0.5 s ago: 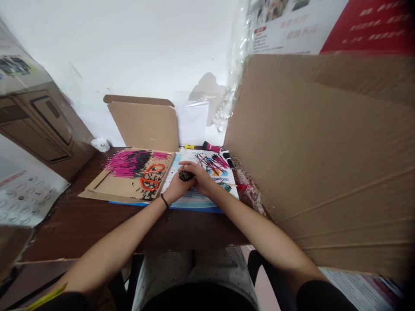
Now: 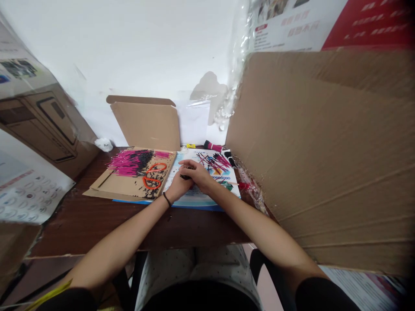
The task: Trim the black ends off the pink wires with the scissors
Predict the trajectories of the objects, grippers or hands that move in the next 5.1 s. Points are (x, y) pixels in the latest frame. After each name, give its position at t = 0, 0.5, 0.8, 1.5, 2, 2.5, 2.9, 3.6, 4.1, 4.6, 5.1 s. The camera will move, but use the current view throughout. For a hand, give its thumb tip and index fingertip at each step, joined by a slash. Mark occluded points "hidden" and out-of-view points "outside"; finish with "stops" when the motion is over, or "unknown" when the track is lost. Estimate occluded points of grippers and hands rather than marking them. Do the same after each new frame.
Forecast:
banded bundle of pink wires with black ends: (185, 175) (187, 174) (186, 173) (223, 137) (211, 143) stops
open cardboard box of pink wires: (141, 152) (141, 152) (141, 152) (141, 152) (141, 152) (141, 152) (141, 152) (141, 152) (141, 152) (141, 152) (149, 155)
left hand: (196, 178)/(196, 170) (199, 177)/(194, 171) (198, 175)/(194, 171) (192, 169)/(194, 159) (189, 168)/(192, 166) (190, 172)/(195, 170) (194, 175)/(199, 176) (198, 182)/(202, 184) (199, 183)/(203, 186) (181, 163)/(185, 165) (133, 160)/(135, 158)
right hand: (180, 171)/(179, 164) (188, 170)/(183, 162) (188, 164)/(183, 163) (215, 141)/(216, 137) (213, 150)/(212, 146) (209, 146)/(207, 146) (210, 146)/(209, 143) (209, 147)/(205, 141) (207, 148)/(208, 146) (194, 151)/(191, 148) (173, 178)/(179, 182)

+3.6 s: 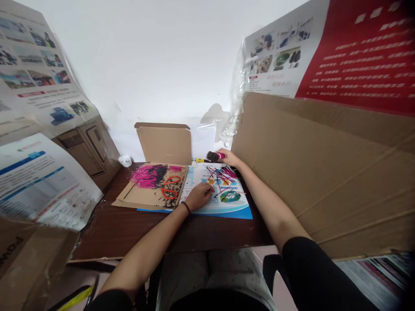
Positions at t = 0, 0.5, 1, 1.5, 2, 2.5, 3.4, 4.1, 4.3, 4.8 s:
open cardboard box of pink wires: (160, 166) (160, 166) (160, 166) (167, 169) (178, 170) stops
orange-handled scissors: (171, 187) (171, 187) (171, 187) (171, 187) (185, 193) (186, 181) (189, 186) (189, 187) (191, 187) (191, 192)
single pink wire with black end: hidden hidden hidden hidden hidden hidden hidden (175, 181) (178, 183) (183, 185)
left hand: (210, 192)/(214, 194) (211, 193)/(215, 195) (198, 175)/(201, 177) (153, 173)/(154, 172) (164, 179)/(167, 179) (167, 178)/(170, 179) (178, 189)/(179, 191) (177, 178)/(177, 181) (181, 181)/(181, 184) (184, 184)/(184, 187)
right hand: (217, 161)/(213, 156) (215, 161)/(216, 160) (205, 165)/(202, 162) (189, 189)/(193, 193) (187, 193)/(186, 187) (191, 187)/(182, 184) (192, 184)/(187, 176) (191, 188)/(190, 181) (188, 189)/(192, 183) (187, 194)/(191, 187)

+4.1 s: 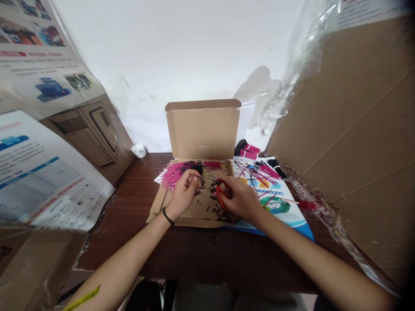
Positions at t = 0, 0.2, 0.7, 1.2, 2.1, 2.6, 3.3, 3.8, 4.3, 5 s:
orange-handled scissors: (220, 191) (222, 191) (220, 197) (223, 201) (223, 204) (224, 202) (225, 202) (230, 211) (233, 208) (204, 212)
single pink wire with black end: (196, 180) (201, 182) (208, 186) (209, 189) (210, 188) (209, 186) (211, 188) (209, 190) (213, 188) (210, 186)
left hand: (200, 176)/(200, 179) (206, 180)/(205, 183) (210, 184)/(208, 187) (211, 186)/(210, 190) (210, 186)/(210, 189) (210, 185)/(207, 185) (212, 187)/(208, 186) (210, 185)/(208, 184) (213, 186)/(208, 186) (213, 188)/(211, 188)
right hand: (218, 189)/(216, 179) (215, 191)/(218, 182) (212, 198)/(217, 187) (217, 195)/(221, 190) (217, 196)/(218, 190) (215, 195)/(219, 189) (216, 193)/(225, 194) (211, 199)/(208, 186) (218, 191)/(216, 184) (216, 196)/(218, 188)

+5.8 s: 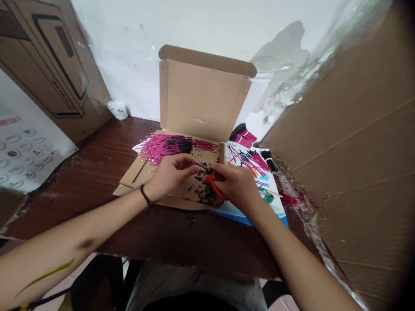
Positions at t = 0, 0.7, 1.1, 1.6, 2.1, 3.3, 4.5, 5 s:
orange-handled scissors: (212, 181) (216, 177) (232, 167) (227, 165) (213, 176) (211, 180) (211, 178) (210, 181)
single pink wire with black end: (201, 167) (194, 159) hidden hidden hidden hidden hidden hidden
single pink wire with black end: hidden hidden hidden (180, 166) (197, 162) (198, 165) stops
left hand: (203, 167)/(198, 167) (194, 156)/(191, 161) (183, 158)/(177, 163) (179, 169)/(176, 172) (199, 161)/(192, 161) (200, 164)/(196, 169) stops
right hand: (204, 175)/(210, 175) (206, 176)/(204, 169) (233, 163)/(233, 162) (227, 161)/(228, 158) (206, 172)/(206, 161) (202, 176)/(203, 166) (204, 174)/(205, 166) (201, 178)/(205, 175)

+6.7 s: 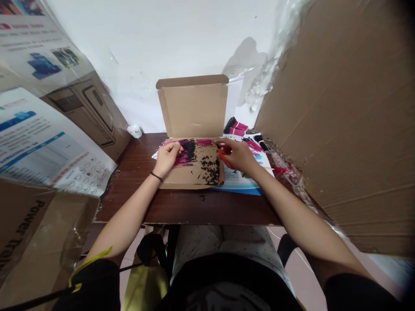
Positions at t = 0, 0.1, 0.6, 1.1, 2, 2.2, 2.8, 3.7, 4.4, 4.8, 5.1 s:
orange-handled scissors: (223, 154) (229, 149) (235, 157) (248, 153) (253, 165) (262, 161) (253, 168) (244, 156) (245, 159) (246, 154) (243, 156)
left hand: (181, 143)/(183, 152) (177, 142)/(177, 153) (188, 158)/(185, 162) (189, 157)/(187, 162) (189, 158)/(188, 161) (188, 158)/(188, 161) (187, 156)/(187, 158) (185, 154)/(184, 159) (195, 167)/(194, 171) (187, 164)/(185, 166) (187, 163)/(185, 165)
right hand: (219, 153)/(214, 143) (226, 148)/(222, 142) (234, 154)/(227, 150) (246, 154)/(236, 152) (255, 162)/(242, 160) (258, 159)/(247, 158) (250, 165)/(241, 165) (243, 155)/(241, 151) (244, 157)/(243, 153) (243, 154)/(242, 148) (240, 156)/(238, 150)

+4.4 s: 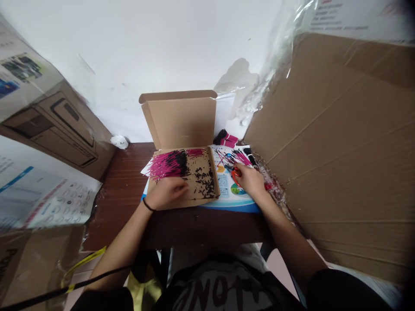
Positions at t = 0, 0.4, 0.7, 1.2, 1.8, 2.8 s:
orange-handled scissors: (235, 175) (236, 171) (233, 173) (214, 171) (211, 179) (211, 184)
single pink wire with black end: hidden hidden hidden (196, 167) (199, 172) (201, 175)
left hand: (187, 188)/(186, 191) (178, 182)/(176, 183) (178, 180)/(177, 182) (195, 165)/(196, 169) (200, 170)/(201, 172) (202, 174)/(200, 174)
right hand: (234, 173)/(233, 167) (233, 171)/(232, 164) (231, 173)/(229, 166) (208, 171)/(208, 163) (204, 180)/(206, 171) (204, 182)/(206, 176)

